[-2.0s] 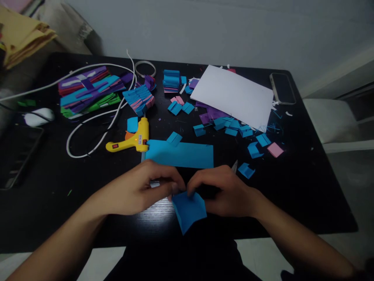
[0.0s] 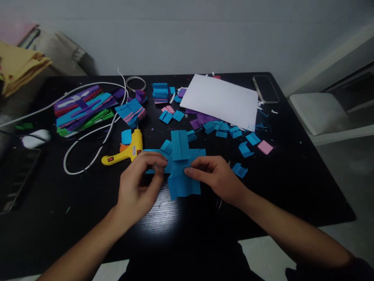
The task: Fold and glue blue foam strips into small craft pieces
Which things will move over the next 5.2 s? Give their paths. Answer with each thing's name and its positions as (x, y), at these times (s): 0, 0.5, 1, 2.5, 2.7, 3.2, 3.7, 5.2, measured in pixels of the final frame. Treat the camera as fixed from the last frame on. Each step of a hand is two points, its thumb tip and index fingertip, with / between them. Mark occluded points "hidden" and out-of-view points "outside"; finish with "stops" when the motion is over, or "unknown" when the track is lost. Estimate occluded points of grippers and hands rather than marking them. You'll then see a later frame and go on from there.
folded blue foam strip: (182, 165) (182, 166) (182, 166) (179, 168) (177, 168) (180, 169) (176, 161) (181, 177)
left hand: (163, 168)/(170, 165) (181, 174)/(175, 182) (181, 175)/(174, 182) (179, 173)/(173, 180) (179, 172)/(176, 177) (180, 172)/(173, 175) (157, 169)/(154, 162) (173, 179)/(178, 175)
right hand: (181, 174)/(187, 177) (179, 174)/(190, 180) (180, 173)/(192, 181) (178, 176)/(183, 176) (180, 177)/(184, 176) (180, 177)/(182, 169) (185, 172)/(183, 169) (181, 179)/(181, 173)

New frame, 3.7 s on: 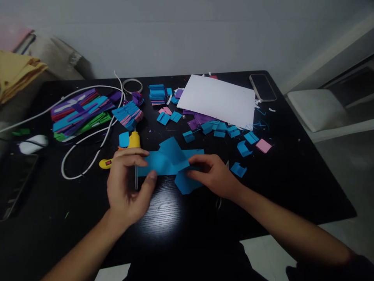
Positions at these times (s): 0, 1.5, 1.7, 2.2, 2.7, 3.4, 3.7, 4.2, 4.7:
folded blue foam strip: (174, 162) (179, 179) (180, 179) (181, 180) (182, 182) (182, 187) (183, 190) (180, 175) (180, 183)
left hand: (155, 172)/(151, 165) (171, 181)/(176, 177) (174, 179)/(174, 180) (173, 179)/(173, 182) (178, 183)/(175, 190) (177, 185)/(173, 193) (178, 187)/(177, 194) (172, 174)/(171, 182) (181, 182)/(182, 186)
right hand: (183, 173)/(181, 171) (179, 181)/(179, 175) (179, 179)/(180, 174) (181, 175)/(184, 174) (178, 182)/(181, 181) (184, 178)/(189, 177) (180, 187)/(182, 186) (189, 158)/(191, 160) (178, 184)/(183, 162)

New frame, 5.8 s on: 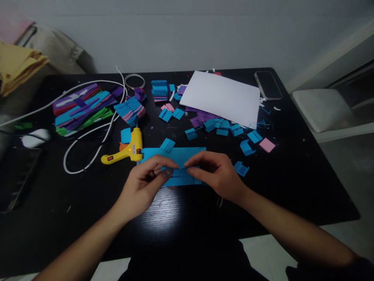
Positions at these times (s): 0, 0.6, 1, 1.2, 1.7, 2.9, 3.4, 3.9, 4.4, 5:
folded blue foam strip: (181, 174) (179, 177) (179, 177) (179, 179) (180, 184) (183, 182) (181, 174) stops
left hand: (171, 170)/(176, 168) (172, 172)/(179, 167) (177, 168)/(174, 175) (176, 168)/(174, 176) (176, 168)/(173, 176) (170, 171)/(179, 173) (176, 173)/(175, 167) (176, 175)/(178, 173) stops
right hand: (186, 170)/(185, 168) (179, 181)/(183, 179) (178, 180)/(182, 181) (178, 181)/(181, 183) (179, 184)/(182, 187) (190, 167)/(185, 169) (181, 175)/(183, 164) (182, 173)/(180, 171) (184, 174)/(182, 172) (184, 172)/(183, 173)

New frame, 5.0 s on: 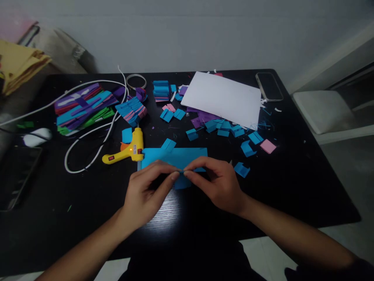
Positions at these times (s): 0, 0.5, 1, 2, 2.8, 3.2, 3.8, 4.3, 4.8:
folded blue foam strip: (182, 176) (184, 178) (183, 178) (183, 166) (184, 167) (182, 168) (182, 167) (187, 173) (178, 167)
left hand: (176, 175)/(181, 175) (178, 177)/(180, 177) (177, 175)/(179, 175) (170, 159)/(172, 157) (177, 170)/(164, 151) (174, 172)/(177, 168) (176, 173)/(178, 170) (173, 170)/(178, 167) (173, 167)/(169, 167)
right hand: (185, 173)/(184, 173) (188, 174)/(187, 177) (189, 173)/(189, 177) (184, 176)/(182, 157) (187, 165)/(189, 164) (183, 174)/(185, 163) (186, 172)/(184, 167) (189, 168)/(186, 166) (184, 178)/(181, 167)

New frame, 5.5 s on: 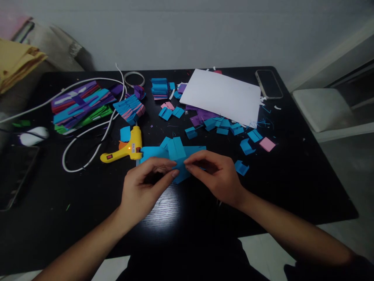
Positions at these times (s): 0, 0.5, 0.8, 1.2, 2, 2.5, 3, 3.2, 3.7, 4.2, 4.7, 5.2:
folded blue foam strip: (179, 162) (179, 160) (179, 151) (186, 191) (182, 190) (182, 187) (187, 185) (186, 190) (191, 187) (181, 170) (177, 159) (179, 157)
left hand: (176, 171)/(175, 165) (177, 173)/(177, 169) (176, 170)/(171, 159) (169, 170)/(175, 172) (178, 178)/(178, 182) (178, 175)/(177, 180) (167, 168)/(167, 172) (170, 178)/(177, 167) (174, 182)/(179, 172) (172, 171)/(173, 167) (174, 173)/(174, 164) (175, 173)/(176, 169)
right hand: (186, 167)/(184, 165) (184, 172)/(183, 165) (183, 172)/(188, 155) (188, 168)/(183, 164) (185, 179)/(187, 180) (184, 177)/(185, 179) (187, 168)/(190, 171) (183, 168)/(186, 169) (184, 164)/(185, 165) (186, 166)/(182, 161) (183, 172)/(181, 166) (184, 172)/(181, 166)

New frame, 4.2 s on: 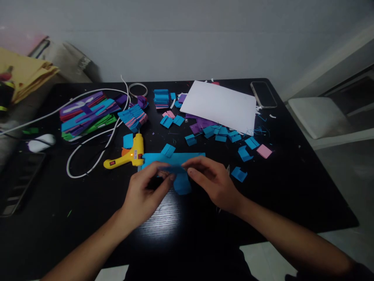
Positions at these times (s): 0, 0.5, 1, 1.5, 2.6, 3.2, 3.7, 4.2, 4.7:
folded blue foam strip: (181, 176) (178, 165) (180, 163) (180, 170) (180, 169) (179, 173) (178, 192) (186, 199) (189, 199)
left hand: (173, 177)/(174, 173) (175, 179)/(175, 170) (175, 179)/(177, 175) (174, 179)/(178, 178) (171, 177)/(177, 170) (172, 180)/(178, 174) (166, 196)/(178, 176) (174, 188)/(185, 180) (175, 187)/(179, 182)
right hand: (186, 172)/(182, 167) (183, 178)/(181, 172) (184, 178)/(181, 173) (185, 176)/(183, 176) (187, 173)/(189, 159) (188, 172)/(182, 162) (187, 175)/(180, 171) (183, 184)/(181, 174) (182, 182)/(183, 175)

